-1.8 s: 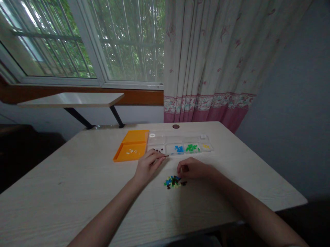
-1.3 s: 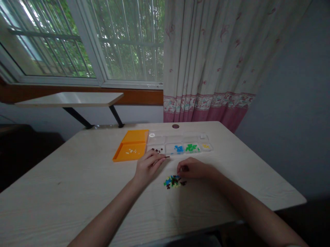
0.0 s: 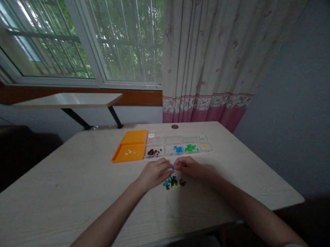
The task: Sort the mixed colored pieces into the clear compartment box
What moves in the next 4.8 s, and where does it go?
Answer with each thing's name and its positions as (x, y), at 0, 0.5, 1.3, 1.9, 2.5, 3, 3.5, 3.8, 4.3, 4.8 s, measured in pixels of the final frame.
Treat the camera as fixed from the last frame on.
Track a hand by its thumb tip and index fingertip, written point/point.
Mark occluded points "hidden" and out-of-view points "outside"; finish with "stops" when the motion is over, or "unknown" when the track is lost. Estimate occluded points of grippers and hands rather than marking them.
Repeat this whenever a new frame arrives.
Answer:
small blue piece: (173, 167) (171, 168) (179, 154) (181, 151) hidden hidden hidden hidden hidden hidden
small blue piece: hidden hidden hidden (168, 172) (170, 163) (171, 164) (180, 151) (181, 150) hidden hidden
left hand: (171, 171)/(173, 169) (169, 169)/(171, 168) (170, 177)/(174, 179) (167, 171)/(169, 171) (170, 164)/(170, 163) (170, 165)/(170, 165) (164, 176)/(175, 178) (163, 174)/(172, 175) (163, 171)/(168, 171) (166, 171)/(169, 172)
right hand: (175, 168)/(176, 170) (174, 171)/(174, 168) (181, 156)/(180, 154) (183, 152)/(182, 149) (177, 159)/(176, 158) (172, 167)/(171, 164) (182, 153)/(181, 150) (183, 152)/(181, 150) (183, 149)/(181, 147) (174, 169)/(173, 167)

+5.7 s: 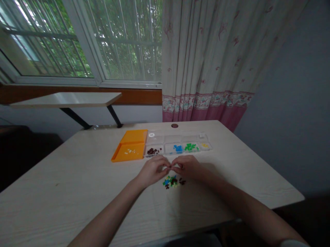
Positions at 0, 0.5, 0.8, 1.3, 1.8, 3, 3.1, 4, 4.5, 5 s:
small brown piece: (170, 167) (159, 151) (159, 151) hidden hidden hidden hidden hidden hidden hidden
small brown piece: (180, 180) (180, 180) (181, 180) (179, 173) (173, 167) (155, 147) (155, 146) hidden hidden hidden
small brown piece: hidden hidden hidden hidden hidden (181, 182) (181, 182) (174, 166) (172, 165) (168, 160)
left hand: (169, 169)/(170, 169) (157, 154)/(159, 153) (156, 154)/(158, 152) (149, 150)/(150, 148) (169, 168)/(171, 168) (152, 150)/(154, 148) (152, 150)/(154, 148) (161, 159)/(163, 158) (169, 167)/(171, 167) (164, 161)/(166, 161)
right hand: (173, 168)/(173, 166) (187, 186)/(183, 181) (185, 184)/(184, 180) (183, 175)/(181, 174) (177, 169)/(175, 167) (183, 181)/(180, 178) (183, 181)/(180, 178) (177, 165)/(177, 167) (174, 166)/(175, 167) (179, 174)/(178, 173)

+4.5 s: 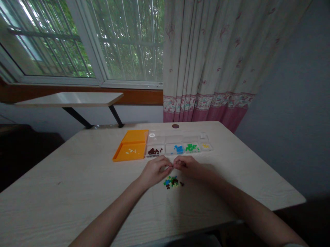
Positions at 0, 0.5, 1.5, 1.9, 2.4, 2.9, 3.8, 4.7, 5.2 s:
small brown piece: (173, 165) (168, 160) (159, 151) (154, 149) hidden hidden hidden hidden hidden
small brown piece: (183, 184) (183, 184) (178, 172) (178, 166) (175, 164) (173, 165) (157, 150) hidden hidden
small white piece: hidden hidden hidden hidden hidden hidden hidden (178, 177) (174, 165)
left hand: (170, 167)/(172, 167) (165, 162)/(167, 162) (157, 153)/(158, 153) (153, 151)/(153, 151) (160, 158)/(161, 158) (171, 167)/(172, 167) (156, 153)/(157, 152) (153, 151)/(152, 151) (172, 167)/(172, 164)
right hand: (175, 167)/(175, 167) (179, 175)/(179, 174) (179, 171)/(179, 172) (179, 167)/(178, 167) (178, 166)/(176, 166) (173, 169)/(173, 166) (182, 188)/(180, 184) (182, 179)/(179, 179) (176, 165)/(177, 165)

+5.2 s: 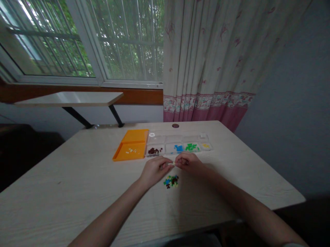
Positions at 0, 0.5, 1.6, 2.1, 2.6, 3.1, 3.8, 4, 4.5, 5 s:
small white piece: (174, 164) (173, 164) (164, 155) hidden hidden hidden hidden hidden hidden hidden
small green piece: hidden hidden hidden (175, 169) (172, 167) (171, 169) (180, 152) (185, 147) hidden hidden
small green piece: hidden hidden hidden hidden hidden hidden (165, 182) (165, 181) (163, 160) (171, 163)
left hand: (172, 166)/(172, 164) (172, 166)/(173, 165) (163, 157)/(163, 155) (134, 152)/(131, 152) (167, 168)/(170, 167) (168, 170)/(168, 171) (164, 186)/(162, 183) (161, 182)/(162, 183) (164, 162)/(164, 166) (171, 163)/(168, 168)
right hand: (176, 164)/(177, 164) (175, 166)/(176, 165) (180, 174)/(173, 178) (179, 170)/(177, 168) (176, 167)/(176, 168) (173, 169)/(173, 169) (183, 154)/(182, 154) (187, 149)/(186, 148) (195, 142)/(193, 140) (174, 165)/(171, 165)

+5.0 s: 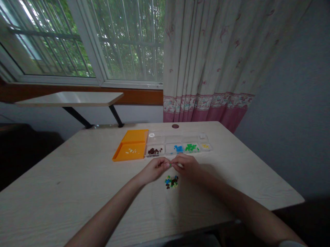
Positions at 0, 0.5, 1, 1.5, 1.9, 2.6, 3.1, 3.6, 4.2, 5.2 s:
small green piece: (171, 163) (172, 165) (177, 158) (185, 149) hidden hidden hidden hidden hidden hidden
small blue piece: hidden hidden (168, 181) (169, 179) (168, 167) (171, 166) (178, 155) (182, 150) hidden hidden
left hand: (171, 164)/(168, 169) (172, 166)/(168, 170) (166, 182)/(167, 182) (164, 182)/(168, 182) (167, 169)/(167, 168) (172, 166)/(169, 165) (168, 170)/(165, 171) (166, 180)/(166, 182) (166, 168)/(166, 166) (169, 167)/(165, 168)
right hand: (174, 165)/(171, 165) (176, 165)/(174, 165) (180, 159)/(178, 159) (187, 150)/(185, 150) (192, 146)/(190, 146) (174, 167)/(171, 165) (180, 158)/(178, 155) (184, 152)/(182, 149) (182, 151)/(180, 148) (172, 169)/(170, 167)

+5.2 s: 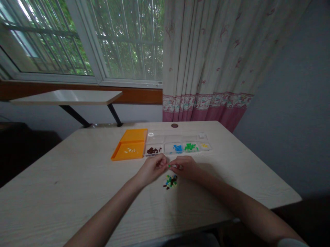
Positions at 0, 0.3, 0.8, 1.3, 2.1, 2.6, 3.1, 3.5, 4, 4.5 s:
small green piece: (169, 165) (170, 163) (179, 154) (190, 144) hidden hidden hidden hidden hidden hidden
small green piece: hidden hidden hidden hidden (169, 177) (171, 169) (171, 169) (181, 153) (185, 147) hidden
left hand: (168, 166)/(164, 167) (168, 165)/(164, 165) (166, 173)/(170, 175) (166, 176)/(170, 179) (163, 177)/(169, 179) (165, 170)/(169, 171) (167, 169)/(169, 170) (164, 178)/(169, 180) (164, 178)/(168, 180) (166, 173)/(169, 174)
right hand: (171, 169)/(170, 166) (173, 166)/(172, 165) (181, 156)/(180, 155) (192, 145)/(190, 143) (180, 160)/(178, 161) (178, 165)/(175, 166) (174, 169)/(171, 169) (183, 154)/(181, 154) (187, 149)/(184, 148) (194, 143)/(192, 142)

